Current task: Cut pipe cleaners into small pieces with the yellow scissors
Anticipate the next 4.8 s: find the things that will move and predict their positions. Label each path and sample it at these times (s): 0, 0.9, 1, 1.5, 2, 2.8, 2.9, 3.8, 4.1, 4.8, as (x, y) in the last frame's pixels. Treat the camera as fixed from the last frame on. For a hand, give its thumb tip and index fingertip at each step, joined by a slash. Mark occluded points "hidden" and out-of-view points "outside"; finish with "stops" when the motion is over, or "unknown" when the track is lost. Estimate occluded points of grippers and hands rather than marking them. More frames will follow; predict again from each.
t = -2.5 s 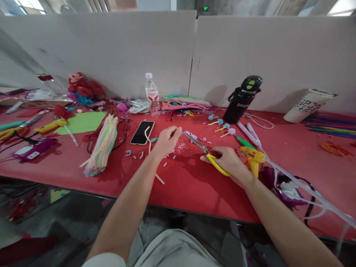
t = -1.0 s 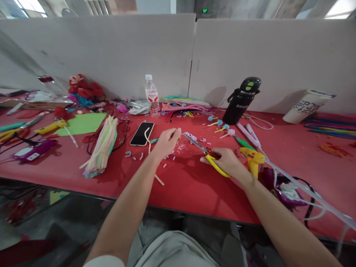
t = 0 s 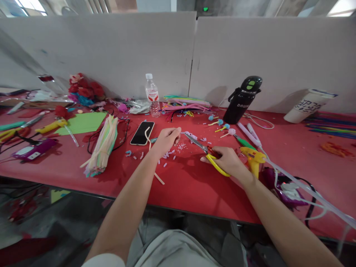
yellow-handled scissors: (208, 154) (208, 153) (208, 154) (209, 153) (209, 153) (208, 154) (208, 154) (211, 149) (214, 146) (213, 147)
left hand: (181, 128)/(178, 140) (181, 129)/(178, 141) (182, 129)/(178, 141) (182, 130)/(180, 140) (183, 131)/(181, 139) (184, 131)/(183, 137) (184, 131)/(183, 137) (176, 140)/(171, 146) (182, 144)/(183, 145) (168, 148)/(171, 152)
right hand: (203, 160)/(219, 159) (203, 159)/(220, 160) (203, 159)/(220, 160) (204, 159)/(219, 159) (204, 160)/(218, 161) (204, 160)/(217, 162) (203, 160)/(216, 162) (205, 155)/(221, 157) (207, 151)/(223, 155) (207, 152)/(224, 155)

